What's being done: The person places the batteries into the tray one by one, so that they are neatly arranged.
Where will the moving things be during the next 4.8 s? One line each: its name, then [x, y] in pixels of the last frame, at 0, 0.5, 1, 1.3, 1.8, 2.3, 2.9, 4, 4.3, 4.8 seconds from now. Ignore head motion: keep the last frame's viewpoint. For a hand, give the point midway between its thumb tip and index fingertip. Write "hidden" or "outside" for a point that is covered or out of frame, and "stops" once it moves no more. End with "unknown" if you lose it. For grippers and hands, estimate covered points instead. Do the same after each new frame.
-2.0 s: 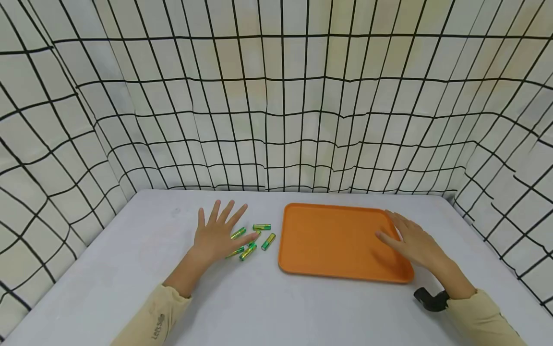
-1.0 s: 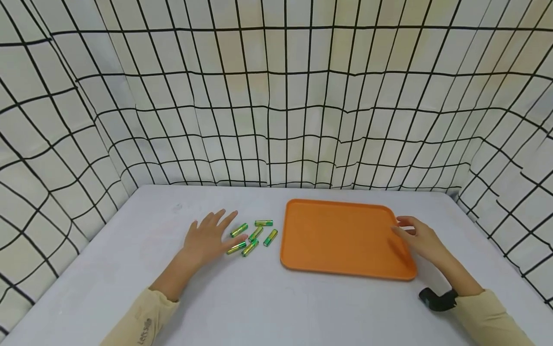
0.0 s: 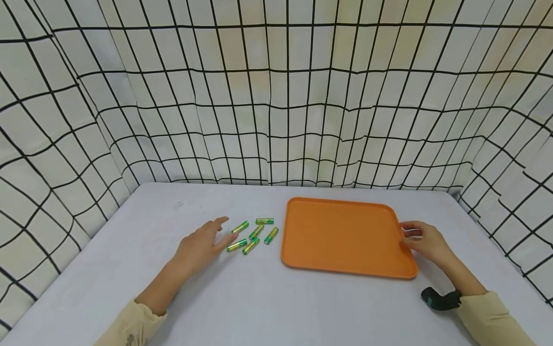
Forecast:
green and gold battery: [237, 245] [237, 245] [237, 245] [237, 246] [237, 246] [236, 245] [235, 240] [250, 221] [257, 218] [272, 214]
left hand: [223, 226] [222, 243] [225, 250] [224, 250] [223, 249] [223, 246] [221, 241] [237, 224] [244, 220] [258, 216]

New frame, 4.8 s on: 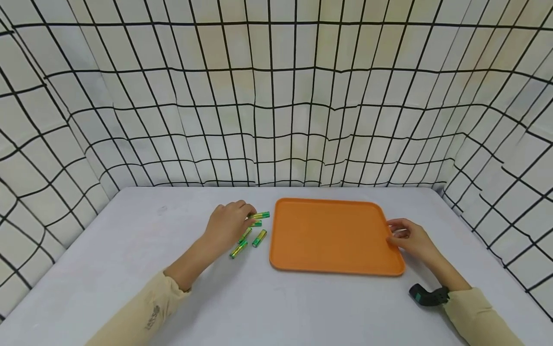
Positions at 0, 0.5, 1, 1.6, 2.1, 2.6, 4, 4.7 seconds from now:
green and gold battery: [259, 216] [277, 211] [290, 213] [302, 220] [302, 234] [303, 239] [303, 246] [303, 247]
left hand: [245, 219] [263, 213] [276, 215] [287, 222] [287, 233] [288, 239] [290, 247] [286, 243]

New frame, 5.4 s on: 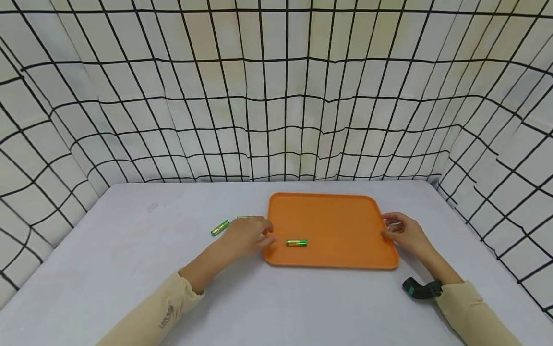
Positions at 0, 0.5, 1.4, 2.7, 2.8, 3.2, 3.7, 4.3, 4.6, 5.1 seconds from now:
green and gold battery: [232, 245] [232, 245] [232, 245] [231, 246] [231, 246] [230, 245] [233, 242] [241, 233] [247, 231] [258, 230]
left hand: [262, 236] [242, 235] [222, 245] [219, 245] [218, 245] [218, 245] [221, 242] [229, 234] [236, 232] [245, 231]

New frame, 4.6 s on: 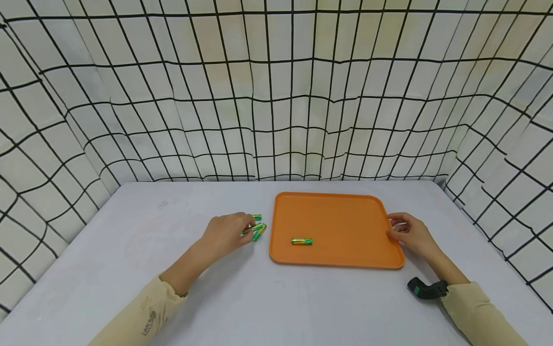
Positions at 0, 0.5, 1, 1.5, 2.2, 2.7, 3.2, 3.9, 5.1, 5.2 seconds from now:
green and gold battery: [252, 229] [263, 228] [273, 229] [281, 229] [288, 231] stops
left hand: [242, 230] [251, 229] [261, 229] [270, 229] [277, 231] [277, 232] [276, 235] [269, 234] [249, 234] [250, 233]

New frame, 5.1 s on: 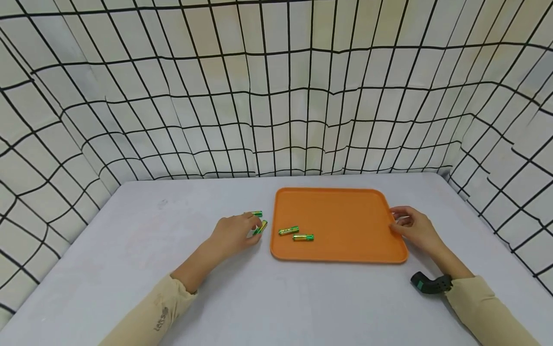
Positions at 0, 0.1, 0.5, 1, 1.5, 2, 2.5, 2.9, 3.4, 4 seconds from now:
green and gold battery: [260, 229] [260, 229] [260, 228] [260, 228] [262, 229] [263, 221] [268, 215] [275, 213] [285, 209] [299, 207]
left hand: [250, 232] [250, 231] [251, 229] [248, 230] [249, 230] [248, 223] [254, 216] [260, 213] [270, 209] [284, 207]

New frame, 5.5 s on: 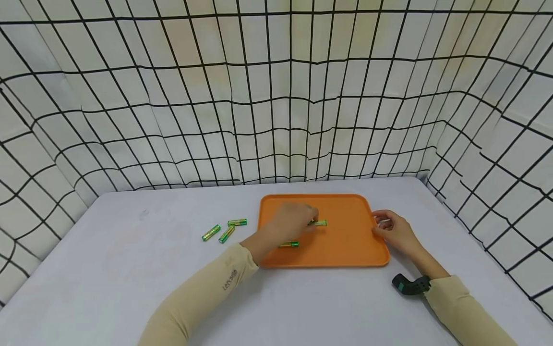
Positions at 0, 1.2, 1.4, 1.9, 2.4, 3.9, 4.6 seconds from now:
left hand: [304, 226] [304, 234] [304, 232] [298, 226] [282, 220] [224, 226] [217, 231]

